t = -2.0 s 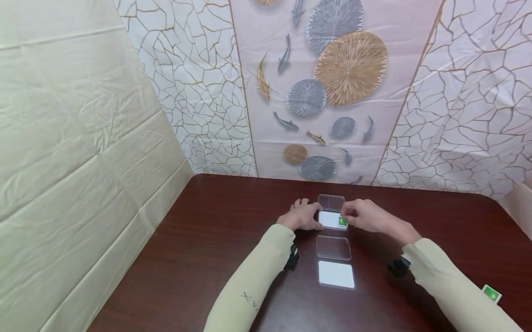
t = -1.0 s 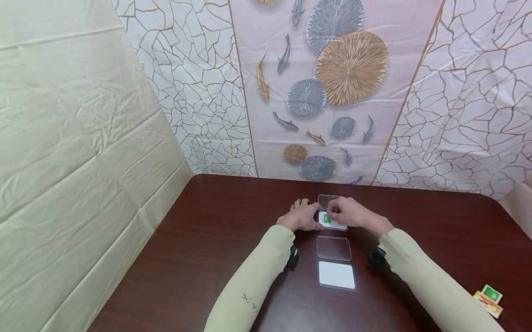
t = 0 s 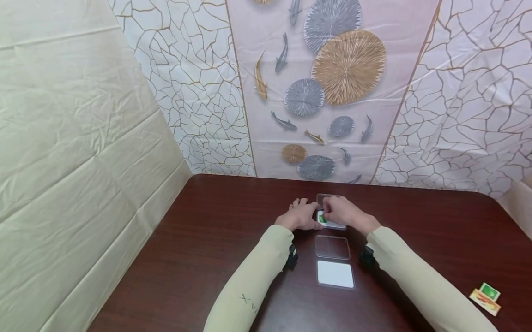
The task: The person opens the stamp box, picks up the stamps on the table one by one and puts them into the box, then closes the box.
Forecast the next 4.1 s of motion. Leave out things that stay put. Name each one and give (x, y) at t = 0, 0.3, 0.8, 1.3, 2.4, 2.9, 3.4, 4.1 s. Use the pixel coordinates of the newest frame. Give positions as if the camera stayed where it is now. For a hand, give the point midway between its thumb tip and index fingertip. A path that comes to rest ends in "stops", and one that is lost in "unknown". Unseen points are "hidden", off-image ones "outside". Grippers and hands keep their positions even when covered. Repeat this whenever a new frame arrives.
right hand: (330, 214) (330, 214) (333, 214) (337, 217) (363, 229) (376, 233) (392, 237) (421, 249)

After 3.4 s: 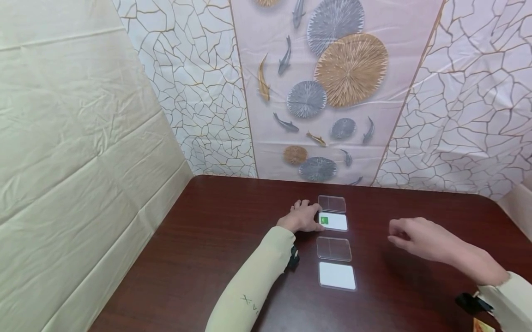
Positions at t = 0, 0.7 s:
right hand: (394, 239) (423, 250)

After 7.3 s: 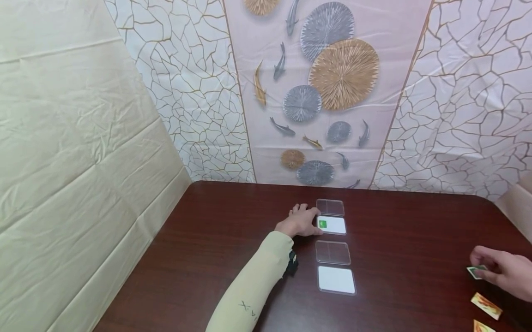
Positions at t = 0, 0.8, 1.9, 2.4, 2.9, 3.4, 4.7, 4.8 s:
green stamp: (476, 272) (453, 259) (430, 249) (419, 246) (405, 242) (393, 239) (362, 232) (360, 231)
right hand: (475, 266) (454, 256) (431, 248) (421, 243) (406, 239) (393, 235) (362, 228) (361, 227)

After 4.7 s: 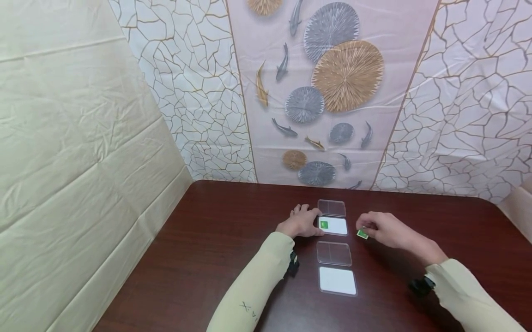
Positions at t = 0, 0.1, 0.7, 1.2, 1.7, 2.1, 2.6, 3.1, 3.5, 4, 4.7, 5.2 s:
green stamp: (363, 233) (361, 232) (353, 229) (346, 226) (342, 226) stops
left hand: (327, 222) (327, 222) (327, 223) (328, 223) (328, 223) (327, 223) (327, 223) (328, 222) (325, 223) (326, 224) (331, 233) (335, 247)
right hand: (364, 229) (362, 228) (354, 225) (348, 222) (343, 222) (340, 222) (339, 221) (341, 220) (346, 222) (355, 225) (371, 233) (382, 242)

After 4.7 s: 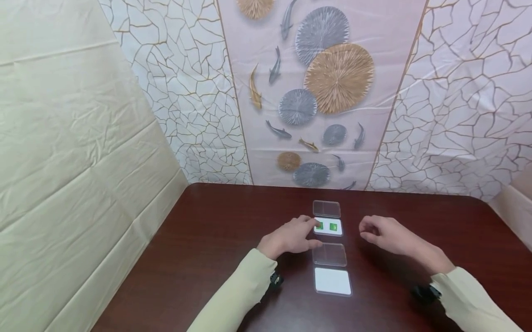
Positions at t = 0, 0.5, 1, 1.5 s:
left hand: (326, 234) (329, 247) (330, 256) (327, 266)
right hand: (365, 233) (375, 241) (393, 251) (407, 264)

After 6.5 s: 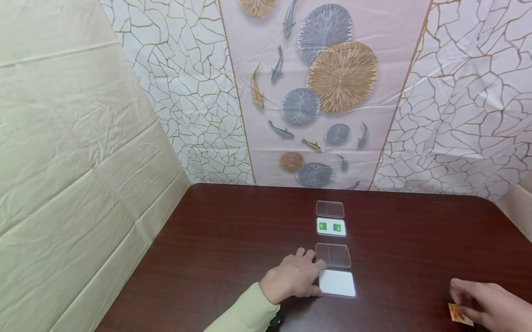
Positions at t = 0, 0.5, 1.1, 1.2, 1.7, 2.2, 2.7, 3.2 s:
orange and yellow stamp: (460, 314) (440, 301) (411, 291) (407, 289) (386, 283) (370, 281) (354, 282) (343, 283)
right hand: (459, 305) (438, 294) (411, 284) (408, 283) (388, 278) (373, 275) (358, 277) (346, 276)

